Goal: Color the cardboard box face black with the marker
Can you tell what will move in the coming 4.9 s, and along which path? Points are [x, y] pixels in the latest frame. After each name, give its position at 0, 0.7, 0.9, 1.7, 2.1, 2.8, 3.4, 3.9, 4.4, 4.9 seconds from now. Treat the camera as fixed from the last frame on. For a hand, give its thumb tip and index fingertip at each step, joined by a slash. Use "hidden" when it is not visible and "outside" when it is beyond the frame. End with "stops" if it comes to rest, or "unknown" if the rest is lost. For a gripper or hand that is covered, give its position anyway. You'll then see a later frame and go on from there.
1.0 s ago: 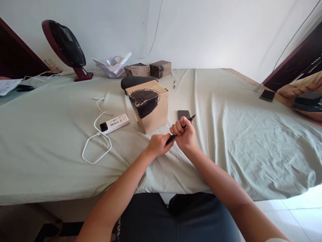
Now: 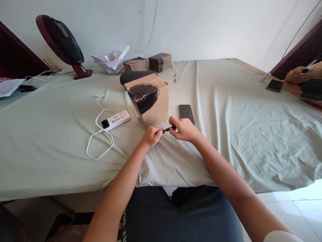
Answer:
cardboard box with black-inked corner: [148, 99] [148, 99] [148, 99] [147, 100] [149, 101] hidden hidden [157, 99] stops
smartphone: [186, 114] [186, 114] [186, 114] [185, 116] [186, 106] [132, 144] [133, 148] [142, 138] [144, 135] [155, 129]
left hand: [162, 130]/[157, 137] [163, 129]/[158, 138] [158, 124]/[158, 129] [150, 118]/[134, 104] [150, 118]/[137, 108] unknown
right hand: [172, 129]/[169, 126] [165, 134]/[163, 131] [163, 130]/[164, 130] [180, 121]/[191, 110] [187, 105]/[184, 103] [164, 122]/[144, 134] [169, 128]/[146, 137] [166, 123]/[148, 132] [165, 121]/[148, 130] [168, 118]/[152, 123]

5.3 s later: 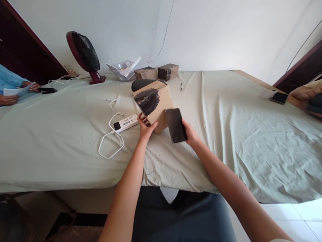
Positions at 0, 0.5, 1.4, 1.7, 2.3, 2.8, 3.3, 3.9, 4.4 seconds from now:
cardboard box with black-inked corner: [154, 106] [151, 105] [170, 108] [172, 118] [163, 109] [171, 114] [166, 111] [165, 114] [162, 114]
smartphone: [176, 126] [193, 124] hidden hidden hidden hidden hidden hidden [195, 124]
left hand: [157, 122]/[142, 113] [156, 122]/[143, 113] [151, 120]/[147, 116] [144, 117]/[147, 115] [152, 124]/[144, 113] [147, 122]/[148, 113] [149, 120]/[147, 115] [145, 124]/[148, 116] [140, 121]/[136, 112]
right hand: [181, 117]/[175, 123] [193, 119]/[194, 122] [189, 119]/[189, 104] [200, 113]/[195, 108] [190, 119]/[188, 107] [188, 120]/[192, 105] [188, 120]/[189, 115] [181, 133]/[192, 103] [177, 133]/[189, 105]

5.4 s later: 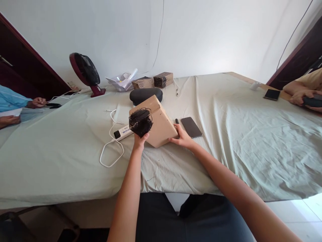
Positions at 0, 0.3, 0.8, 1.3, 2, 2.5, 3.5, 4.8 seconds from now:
cardboard box with black-inked corner: [153, 122] [157, 123] [156, 123] [159, 122] [159, 122] [158, 122] [157, 121] [159, 125]
left hand: [148, 133]/[144, 124] [157, 136]/[149, 123] [157, 136]/[148, 124] [157, 136]/[144, 119] [157, 136]/[143, 118] [157, 136]/[144, 119] [157, 135]/[145, 118] [158, 143]/[143, 124]
right hand: [168, 140]/[171, 126] [167, 144]/[166, 131] [169, 142]/[168, 127] [186, 129]/[194, 120] [185, 129]/[195, 119] [185, 129]/[195, 119] [185, 129]/[195, 118] [174, 140]/[169, 129]

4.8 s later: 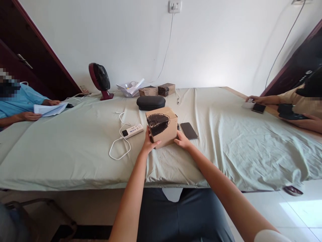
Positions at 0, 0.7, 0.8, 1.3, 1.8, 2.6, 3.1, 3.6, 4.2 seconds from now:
cardboard box with black-inked corner: [162, 127] [160, 134] [160, 134] [159, 135] [157, 135] [170, 140] [176, 149] [178, 152] [169, 150]
left hand: [161, 141]/[149, 125] [161, 152]/[148, 134] [161, 151]/[148, 134] [159, 151]/[147, 134] [159, 150]/[146, 134] [165, 161]/[147, 137] [165, 166]/[154, 139] [161, 157]/[156, 142] [152, 152]/[152, 137]
right hand: [174, 140]/[170, 131] [175, 152]/[171, 139] [175, 152]/[171, 140] [176, 151]/[171, 140] [175, 149]/[171, 141] [177, 156]/[175, 143] [187, 159]/[178, 141] [197, 144]/[182, 136] unknown

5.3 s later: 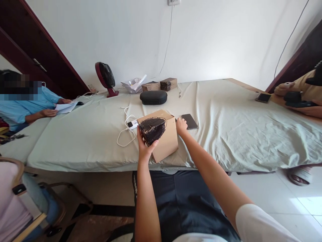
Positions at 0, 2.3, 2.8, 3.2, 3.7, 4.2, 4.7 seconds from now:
cardboard box with black-inked corner: [158, 135] [159, 124] [154, 124] [155, 121] [167, 122] [169, 129] [169, 132]
smartphone: [190, 122] [190, 130] [196, 132] stops
left hand: [158, 140]/[138, 126] [162, 136]/[152, 126] [162, 138]/[153, 131] unknown
right hand: [178, 123]/[177, 121] [196, 125]/[184, 130] [190, 132]/[198, 126] [180, 146]/[190, 114] [190, 143]/[199, 110] [191, 133]/[193, 113] [198, 127]/[195, 130]

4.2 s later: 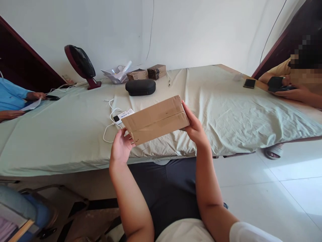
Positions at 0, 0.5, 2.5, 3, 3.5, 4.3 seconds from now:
cardboard box with black-inked corner: [155, 120] [157, 123] hidden [135, 116] [142, 121] [146, 118]
left hand: [120, 128]/[131, 128] [129, 128]/[130, 130] [145, 140]/[117, 117] [131, 125]/[115, 123] [147, 137]/[122, 121] [151, 135]/[126, 119]
right hand: [179, 123]/[180, 101] [186, 116]/[183, 119] unknown

